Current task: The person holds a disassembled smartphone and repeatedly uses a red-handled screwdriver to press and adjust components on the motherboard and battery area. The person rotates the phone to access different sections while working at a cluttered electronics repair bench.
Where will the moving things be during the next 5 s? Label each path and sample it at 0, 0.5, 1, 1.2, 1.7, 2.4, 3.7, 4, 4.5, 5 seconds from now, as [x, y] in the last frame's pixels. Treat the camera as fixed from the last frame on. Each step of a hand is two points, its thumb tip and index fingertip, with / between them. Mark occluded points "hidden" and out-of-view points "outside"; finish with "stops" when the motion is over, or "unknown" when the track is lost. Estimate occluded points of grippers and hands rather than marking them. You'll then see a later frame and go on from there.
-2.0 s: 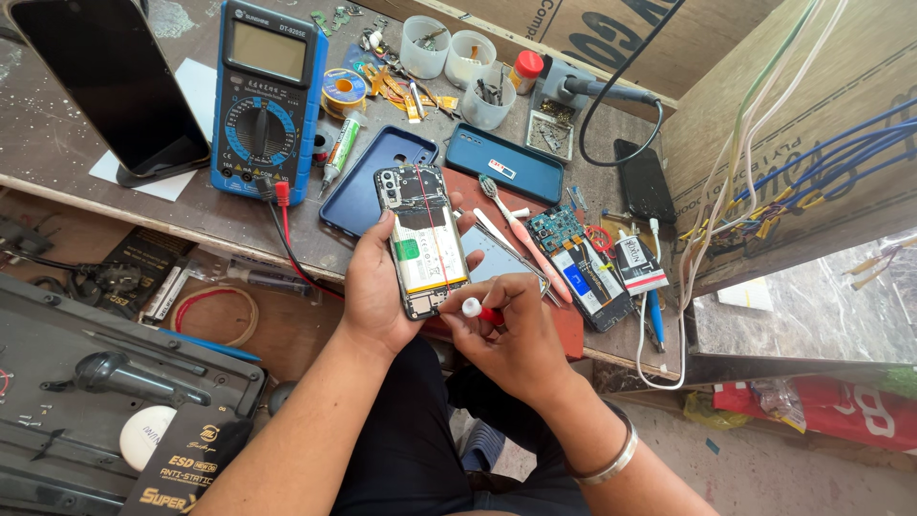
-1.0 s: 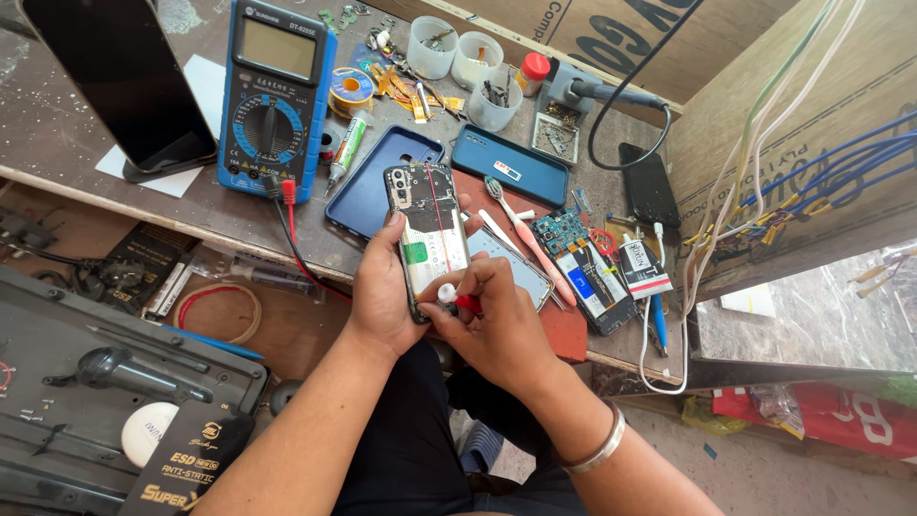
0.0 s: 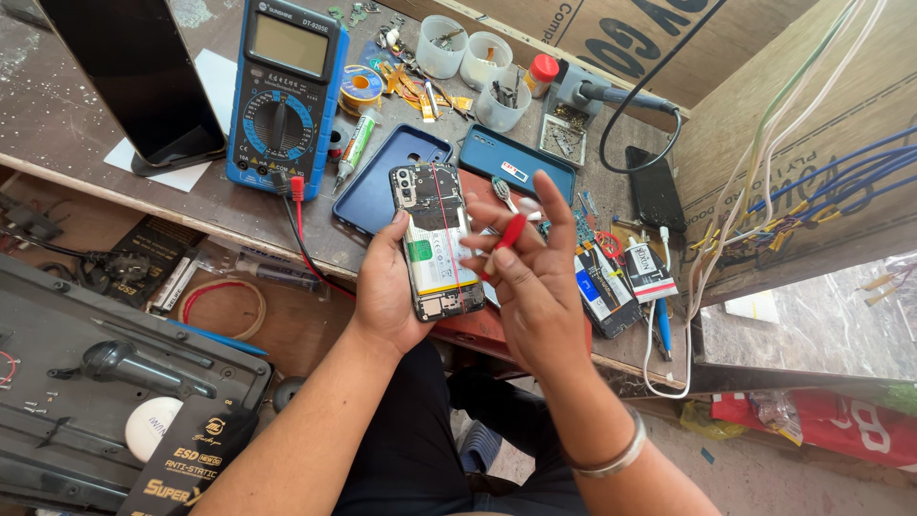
red-handled screwdriver: [504, 244] [485, 258] [484, 258] [484, 258] [483, 257] [457, 282] [448, 281] [450, 285] [452, 282] [447, 293]
right hand: [502, 255]/[537, 183] [478, 265]/[524, 217] [470, 266]/[519, 218] [468, 268]/[517, 219] [468, 267]/[515, 217] [435, 296]/[476, 262] [450, 298]/[472, 265] [455, 298]/[472, 268] [457, 291]/[479, 261] [447, 306]/[465, 277]

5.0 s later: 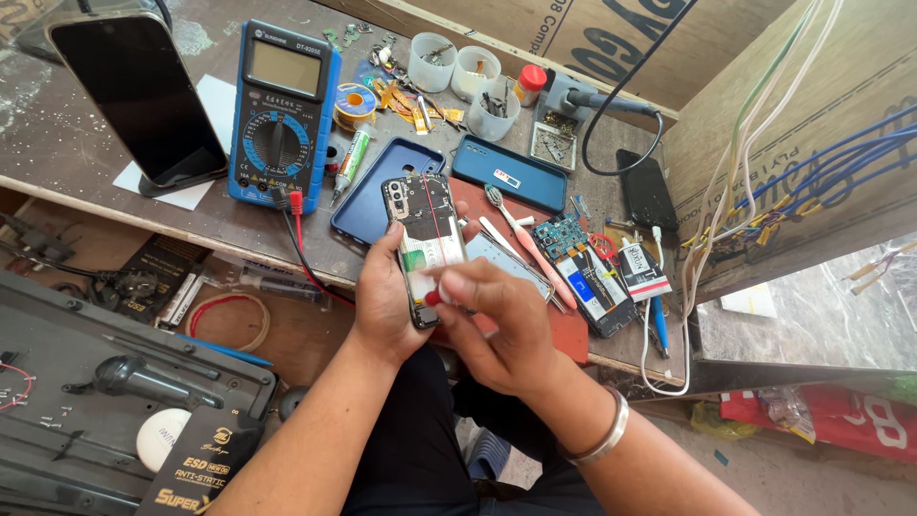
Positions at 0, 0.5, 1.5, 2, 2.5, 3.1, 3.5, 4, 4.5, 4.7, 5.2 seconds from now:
disassembled smartphone with exposed battery: [426, 251] [427, 249] [422, 254] [420, 253] [440, 264] stops
red-handled screwdriver: [434, 298] [435, 296] [501, 272] [497, 269] [538, 227] [490, 230] [509, 191] [507, 189] [504, 189] [502, 190] [483, 197]
left hand: [394, 223]/[446, 200] [395, 222]/[452, 199] [382, 229]/[430, 194] [381, 229]/[428, 194] [409, 247]/[457, 209] [415, 253]/[451, 219] [414, 254]/[456, 205] [416, 251]/[458, 189] [416, 254]/[458, 208] stops
right hand: [436, 311]/[449, 282] [424, 323]/[453, 283] [481, 294]/[481, 237] [481, 293]/[481, 229] [499, 233]/[542, 202] [463, 225]/[489, 206] [503, 205]/[501, 138] [493, 201]/[542, 140] [491, 202]/[539, 145] [481, 204]/[529, 144] [477, 204]/[506, 165]

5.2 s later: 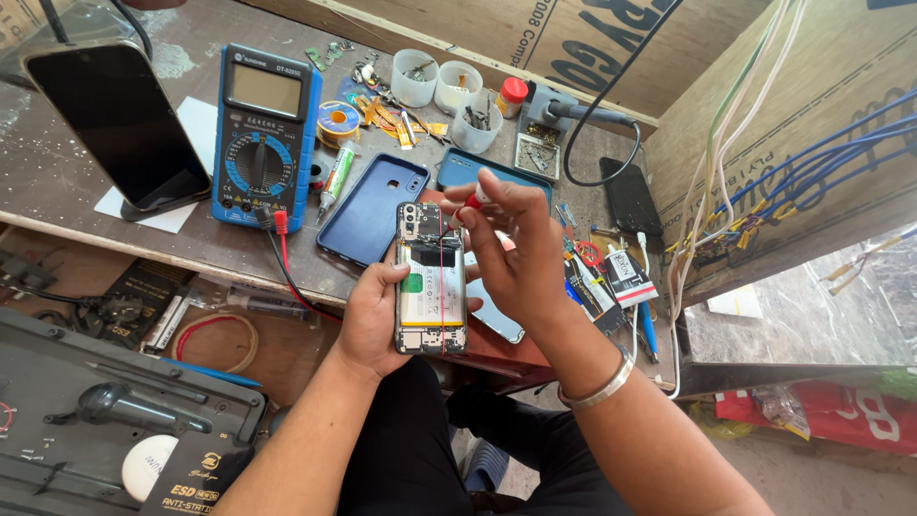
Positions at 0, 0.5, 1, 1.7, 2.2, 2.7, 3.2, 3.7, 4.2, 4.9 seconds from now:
red-handled screwdriver: [466, 209] [466, 213] [469, 213] [481, 209] [487, 207] [536, 257] [516, 265] [526, 241] [470, 210] [473, 193]
left hand: [401, 265]/[444, 222] [403, 266]/[449, 224] [404, 267]/[451, 224] [408, 269]/[447, 226] [412, 271]/[444, 219] [382, 248]/[434, 212] [369, 240]/[430, 210] [383, 243]/[444, 220] [394, 254]/[439, 222] [400, 253]/[444, 214]
right hand: [460, 217]/[487, 178] [465, 215]/[490, 174] [472, 215]/[494, 180] [469, 209]/[495, 186] [479, 209]/[506, 178] [510, 276]/[524, 223] [501, 277]/[514, 233] [492, 253]/[537, 217] [435, 212]/[480, 189] [458, 203]/[471, 163]

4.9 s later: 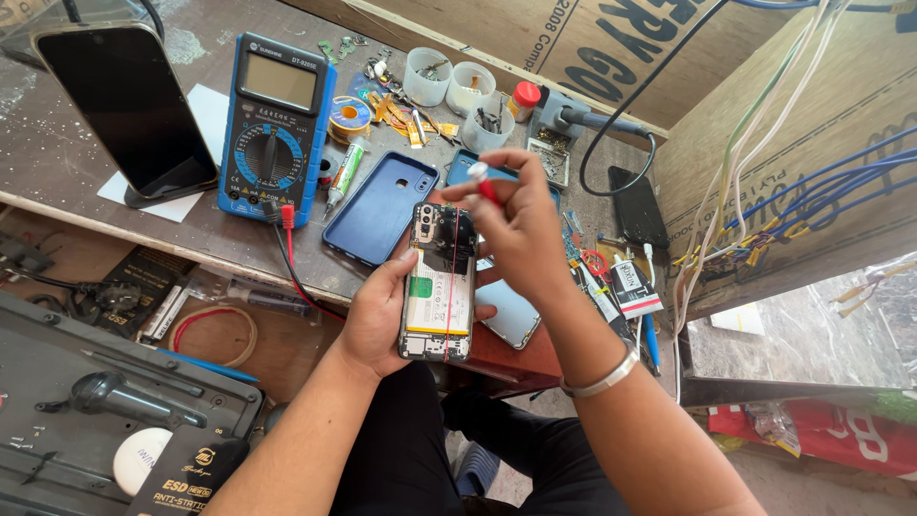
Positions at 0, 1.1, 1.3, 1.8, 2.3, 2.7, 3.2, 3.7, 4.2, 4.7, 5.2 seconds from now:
red-handled screwdriver: [489, 192] [490, 172] [489, 173] [474, 178] [482, 172] [486, 180] [480, 176] [471, 183] [536, 162] hidden hidden
left hand: [413, 249]/[458, 212] [411, 248]/[448, 207] [412, 249]/[446, 203] [411, 248]/[455, 217] [414, 252]/[453, 213] [416, 246]/[474, 229] [414, 250]/[462, 216] [415, 248]/[462, 217] [416, 250]/[471, 225] [414, 253]/[474, 233] [413, 253]/[467, 226]
right hand: [473, 201]/[489, 162] [481, 177]/[527, 124] [475, 179]/[523, 124] [464, 185]/[501, 144] [463, 196]/[509, 148] [458, 183]/[504, 149] [471, 169]/[505, 143] [478, 170]/[503, 147] [533, 171]/[579, 115] [788, 400]/[819, 317] [803, 433]/[839, 336]

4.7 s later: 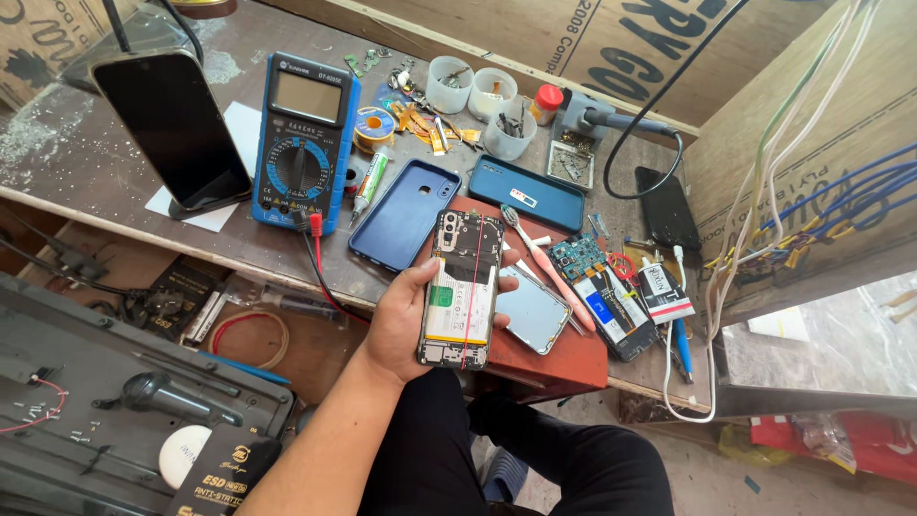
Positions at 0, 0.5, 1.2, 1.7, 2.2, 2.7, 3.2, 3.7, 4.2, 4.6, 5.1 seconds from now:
red-handled screwdriver: hidden hidden [534, 260] [519, 262] [522, 217] [501, 225] [545, 176] [529, 185] [521, 191] [521, 190] [505, 187]
left hand: [434, 257]/[493, 237] [433, 257]/[486, 230] [421, 254]/[480, 231] [421, 253]/[482, 231] [427, 253]/[482, 230] [428, 252]/[473, 226] [429, 254]/[476, 224] [429, 254]/[477, 223] [430, 253]/[477, 224] [432, 254]/[475, 217] [431, 254]/[481, 226]
right hand: [818, 407]/[851, 321] [834, 442]/[873, 341] [518, 279]/[518, 226] [508, 280]/[520, 227] [485, 220]/[531, 192] [474, 221]/[505, 201] [534, 184]/[591, 120] [518, 193]/[572, 141] [509, 197]/[557, 145] [509, 198]/[556, 149] [496, 203]/[526, 163]

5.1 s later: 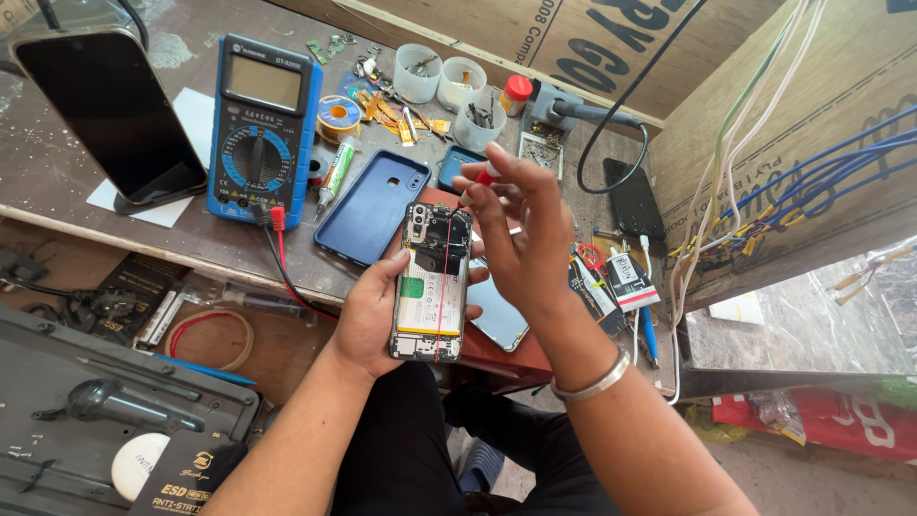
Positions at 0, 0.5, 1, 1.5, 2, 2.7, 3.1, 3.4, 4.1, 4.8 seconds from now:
disassembled smartphone with exposed battery: [431, 282] [431, 284] [432, 285] [430, 285] [432, 286] [419, 277] [417, 275] [416, 274] [406, 266] [406, 271]
red-handled screwdriver: [479, 181] [485, 179] [483, 174] [485, 176] [482, 185] [519, 247] [501, 252] [495, 250] [481, 309] [466, 316]
left hand: [404, 250]/[454, 221] [404, 250]/[455, 219] [403, 252]/[454, 218] [404, 251]/[459, 224] [406, 253]/[458, 222] [383, 250]/[437, 215] [379, 248]/[433, 212] [379, 248]/[433, 212] [371, 245]/[427, 208] [373, 248]/[420, 209]
right hand: [470, 197]/[499, 156] [477, 192]/[510, 152] [467, 191]/[509, 142] [475, 192]/[515, 146] [467, 196]/[512, 148] [506, 266]/[508, 204] [486, 277]/[494, 215] [487, 277]/[493, 214] [449, 326]/[488, 291] [439, 322]/[470, 295]

